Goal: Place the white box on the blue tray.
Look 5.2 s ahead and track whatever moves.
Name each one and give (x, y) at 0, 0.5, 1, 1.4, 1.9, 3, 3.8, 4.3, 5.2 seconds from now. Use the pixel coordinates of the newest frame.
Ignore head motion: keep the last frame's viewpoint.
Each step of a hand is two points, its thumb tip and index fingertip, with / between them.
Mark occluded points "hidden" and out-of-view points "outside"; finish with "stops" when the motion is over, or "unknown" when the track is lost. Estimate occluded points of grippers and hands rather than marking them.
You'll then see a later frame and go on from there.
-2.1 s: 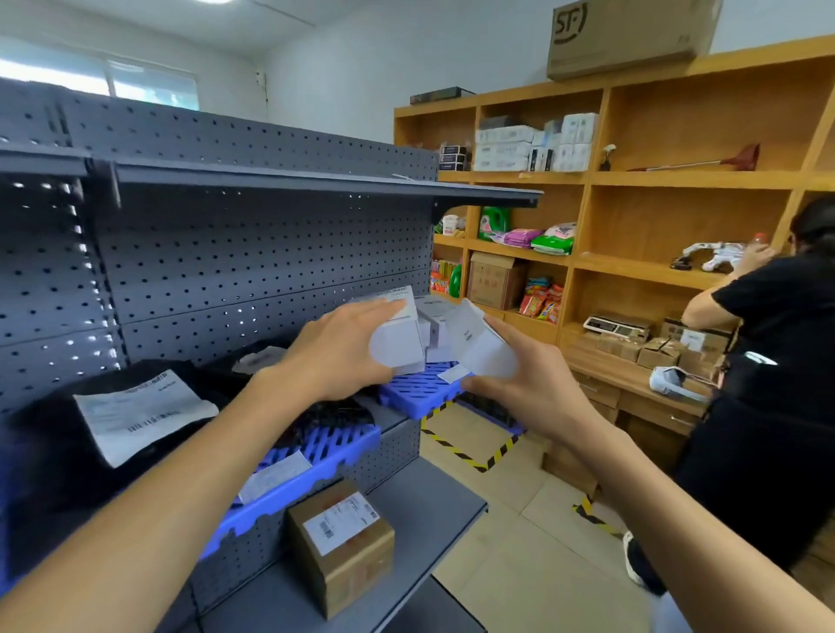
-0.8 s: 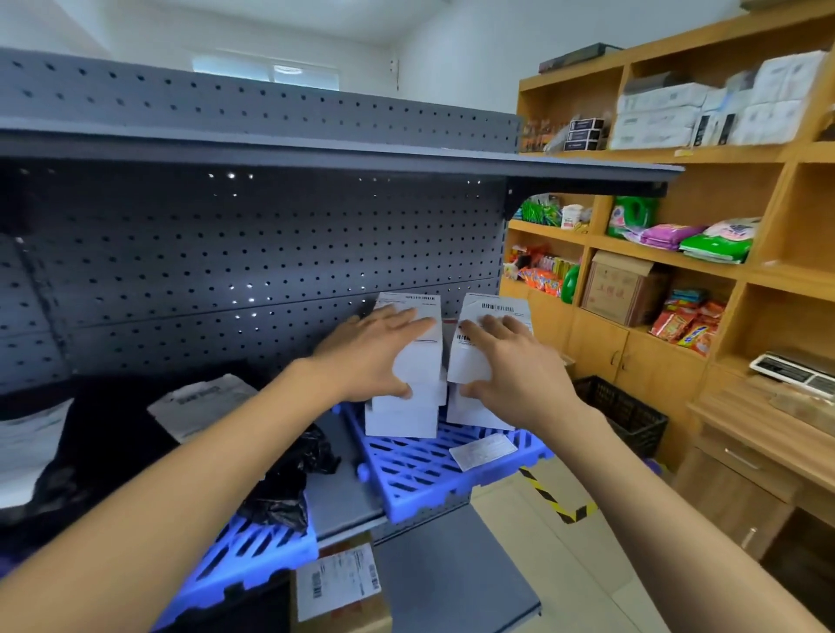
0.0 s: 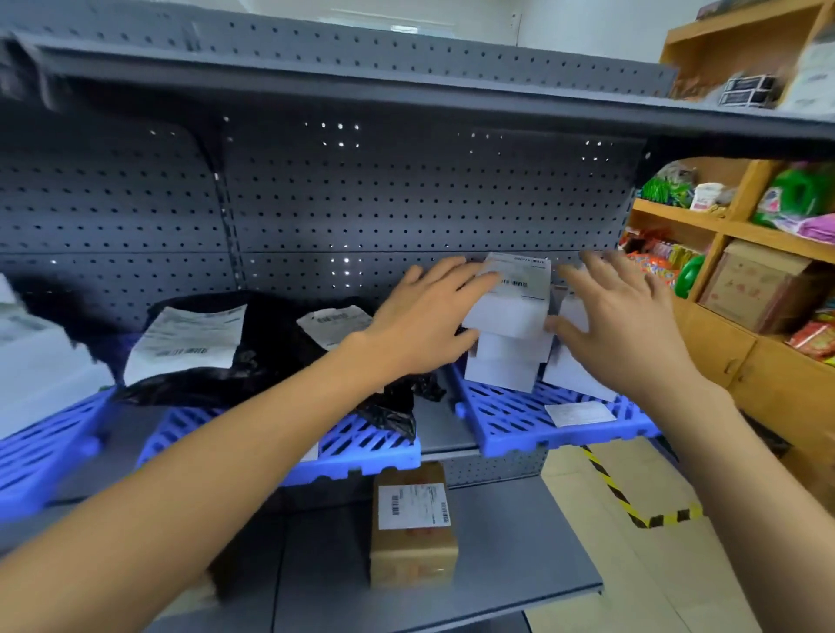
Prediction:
stack of flat white boxes: (46, 365) (46, 365) (46, 365) (46, 365) (46, 365) (89, 342) (125, 341) (112, 339) (114, 339)
left hand: (475, 326)/(493, 267) (246, 391)/(263, 356) outside outside outside outside outside outside outside
right hand: (552, 317)/(563, 265) (333, 378)/(339, 318) outside outside outside outside (37, 431)/(47, 350) outside/(34, 330) outside/(22, 316)

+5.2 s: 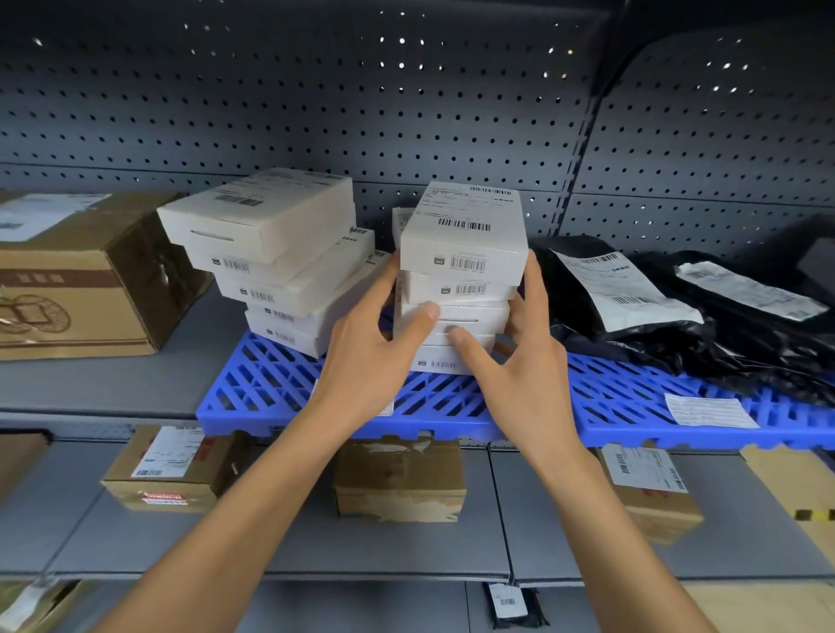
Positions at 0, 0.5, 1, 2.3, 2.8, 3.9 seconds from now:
left hand: (432, 307)/(413, 251) (410, 300)/(423, 274) (417, 327)/(420, 282) (412, 345)/(424, 307) (414, 351)/(421, 314) (421, 360)/(413, 295)
right hand: (457, 334)/(532, 252) (465, 327)/(504, 282) (477, 324)/(507, 283) (486, 346)/(485, 313) (488, 353)/(493, 314) (482, 356)/(515, 301)

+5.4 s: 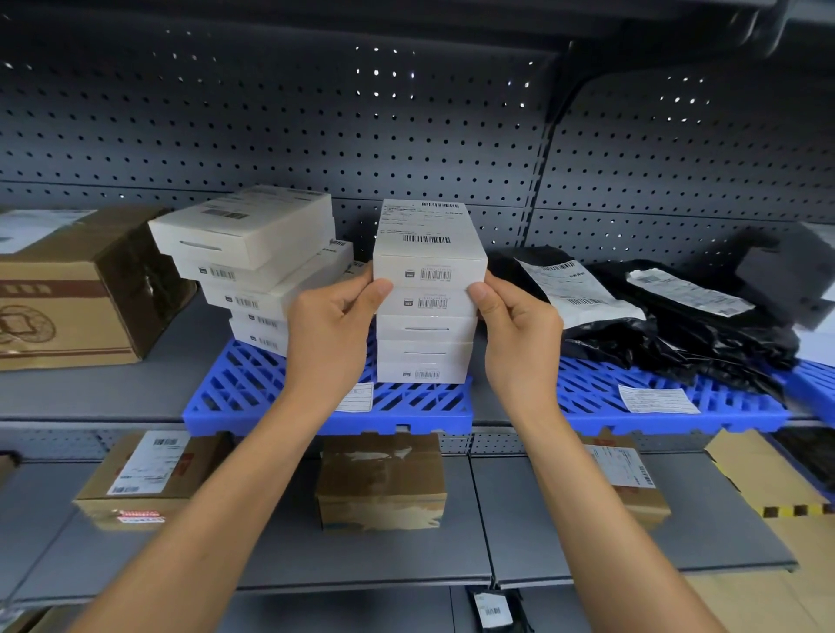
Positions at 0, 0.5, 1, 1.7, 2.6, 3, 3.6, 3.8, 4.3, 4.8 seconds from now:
stack of flat white boxes: (257, 265) (257, 265) (257, 265) (257, 265) (242, 265) (261, 264) (272, 266) (264, 270) (257, 283) (262, 282)
left hand: (385, 277)/(398, 262) (392, 306)/(399, 268) (393, 311)/(395, 272) (361, 325)/(350, 275) (214, 302)/(198, 244) (234, 303)/(232, 254) (239, 302)/(232, 250) (226, 311)/(219, 255) (211, 355)/(181, 262) (222, 360)/(186, 271)
right hand: (479, 286)/(470, 267) (465, 313)/(469, 278) (468, 316)/(473, 282) (450, 314)/(518, 236) (237, 328)/(292, 254) (252, 321)/(305, 258) (293, 328)/(305, 272) (284, 340)/(295, 276) (284, 361)/(287, 297) (287, 362)/(291, 294)

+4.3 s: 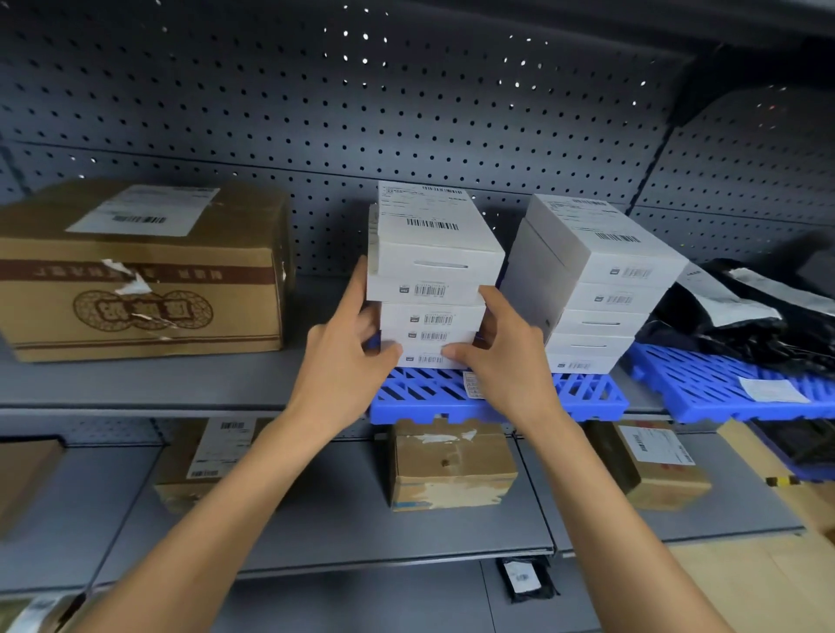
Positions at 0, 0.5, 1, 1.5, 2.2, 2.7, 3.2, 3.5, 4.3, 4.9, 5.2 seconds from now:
left hand: (395, 346)/(377, 254) (400, 351)/(370, 262) (394, 349)/(391, 299) (399, 337)/(397, 303) (389, 322)/(394, 314) (391, 326)/(387, 301) (393, 326)/(389, 302) (404, 320)/(354, 244) (424, 336)/(387, 252) (421, 338)/(395, 255) (423, 341)/(390, 259)
right hand: (452, 352)/(460, 290) (454, 353)/(463, 287) (456, 354)/(465, 291) (457, 327)/(452, 310) (461, 324)/(456, 310) (463, 325)/(457, 311) (463, 329)/(462, 314) (455, 318)/(507, 255) (454, 313)/(528, 246) (479, 313)/(481, 291) (480, 313)/(481, 296)

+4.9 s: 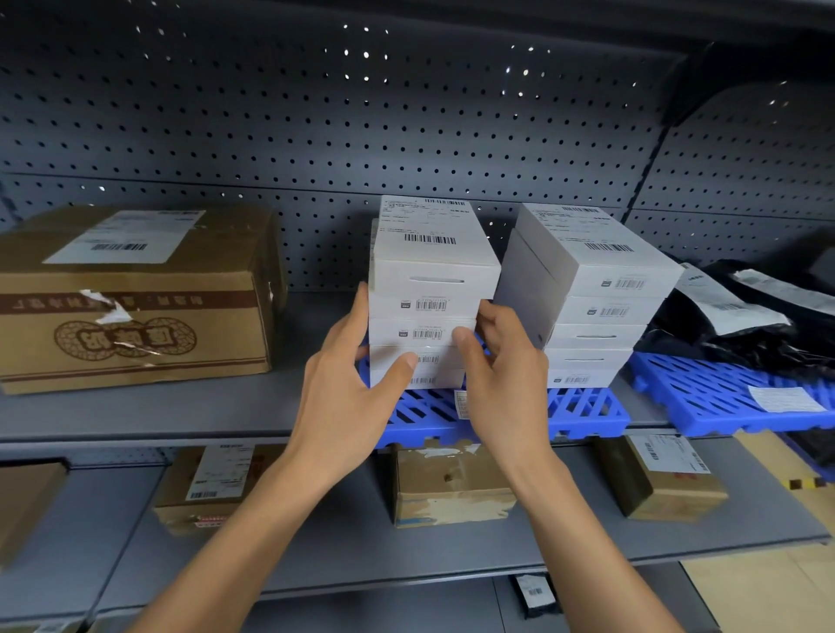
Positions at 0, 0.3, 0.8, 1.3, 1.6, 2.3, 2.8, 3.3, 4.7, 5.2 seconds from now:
left hand: (405, 359)/(374, 274) (407, 362)/(370, 279) (413, 369)/(371, 280) (378, 291)/(397, 275) (374, 280)/(371, 260) (370, 288)/(367, 262) (371, 287)/(366, 261) (390, 339)/(383, 288) (365, 385)/(354, 329) (351, 437)/(353, 379)
right hand: (465, 330)/(467, 307) (466, 330)/(467, 313) (464, 331)/(469, 317) (469, 297)/(465, 323) (461, 294)/(465, 320) (453, 296)/(487, 262) (465, 283)/(465, 259) (440, 317)/(435, 291) (451, 369)/(460, 323) (484, 396)/(478, 363)

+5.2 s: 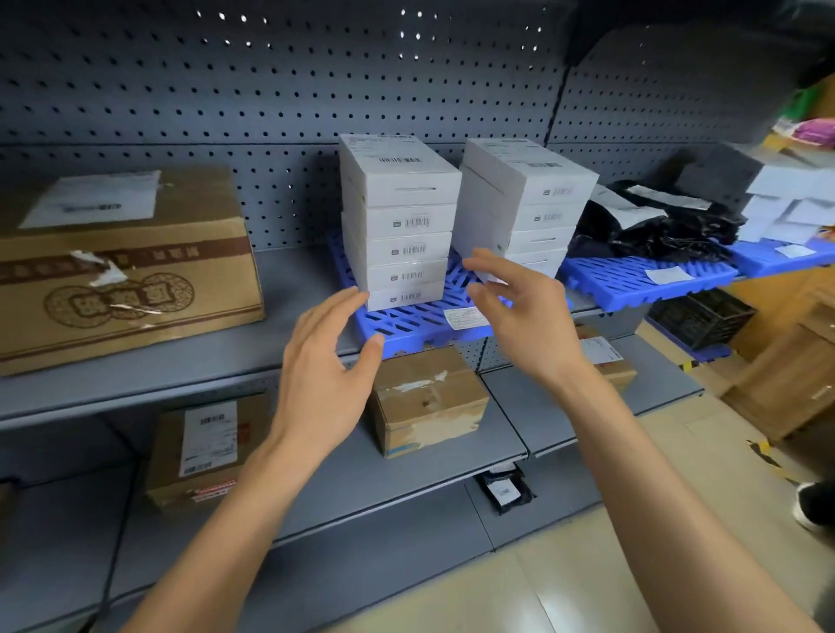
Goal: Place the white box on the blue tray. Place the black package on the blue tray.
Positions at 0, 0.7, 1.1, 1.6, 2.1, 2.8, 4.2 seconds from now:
left hand: (375, 337)/(366, 292) (700, 541)/(669, 475) (682, 437)/(666, 398) (668, 365)/(658, 333) (652, 284)/(648, 246) (640, 247)/(633, 211) (628, 242)/(601, 219)
right hand: (473, 286)/(464, 263) (740, 559)/(710, 495) (748, 511)/(724, 460) (699, 397)/(683, 368) (727, 299)/(724, 259) (642, 233)/(632, 198) (635, 249)/(628, 206)

